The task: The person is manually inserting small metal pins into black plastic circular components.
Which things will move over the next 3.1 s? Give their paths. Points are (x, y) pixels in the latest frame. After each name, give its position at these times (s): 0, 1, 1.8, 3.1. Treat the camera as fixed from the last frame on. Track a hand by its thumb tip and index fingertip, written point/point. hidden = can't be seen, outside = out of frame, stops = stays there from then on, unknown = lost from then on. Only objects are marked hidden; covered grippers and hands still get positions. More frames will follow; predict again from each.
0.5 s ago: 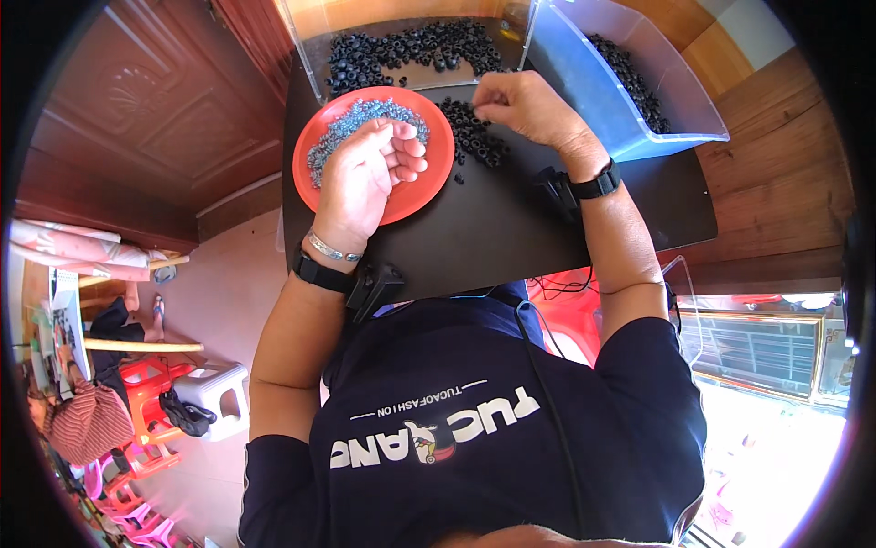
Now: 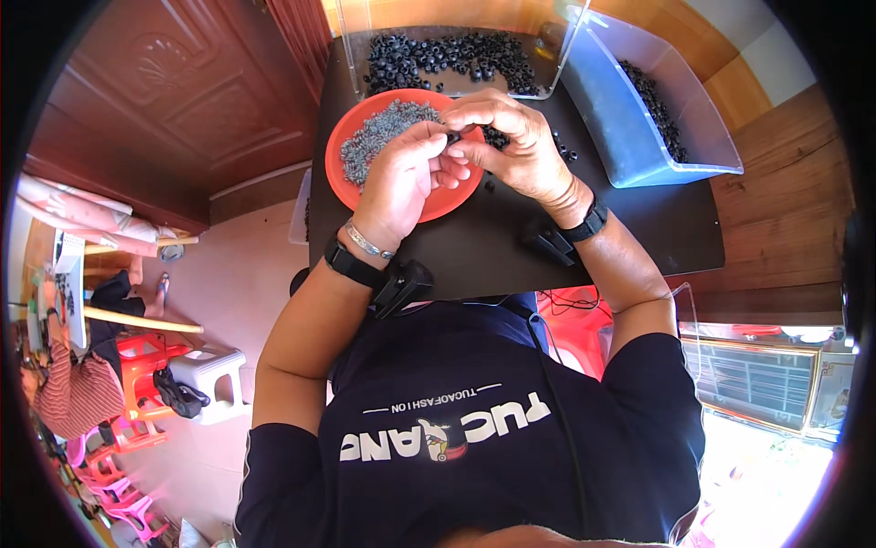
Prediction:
black plastic circular component: (453, 137) (451, 141) (372, 98) (417, 124)
small metal pin: hidden hidden (430, 152) (412, 115)
left hand: (435, 134)/(453, 138) (437, 135)/(452, 139) (354, 101)/(375, 98) (405, 122)/(418, 124)
right hand: (457, 154)/(448, 121) (456, 151)/(448, 130) (444, 155)/(441, 145) (422, 117)/(416, 110)

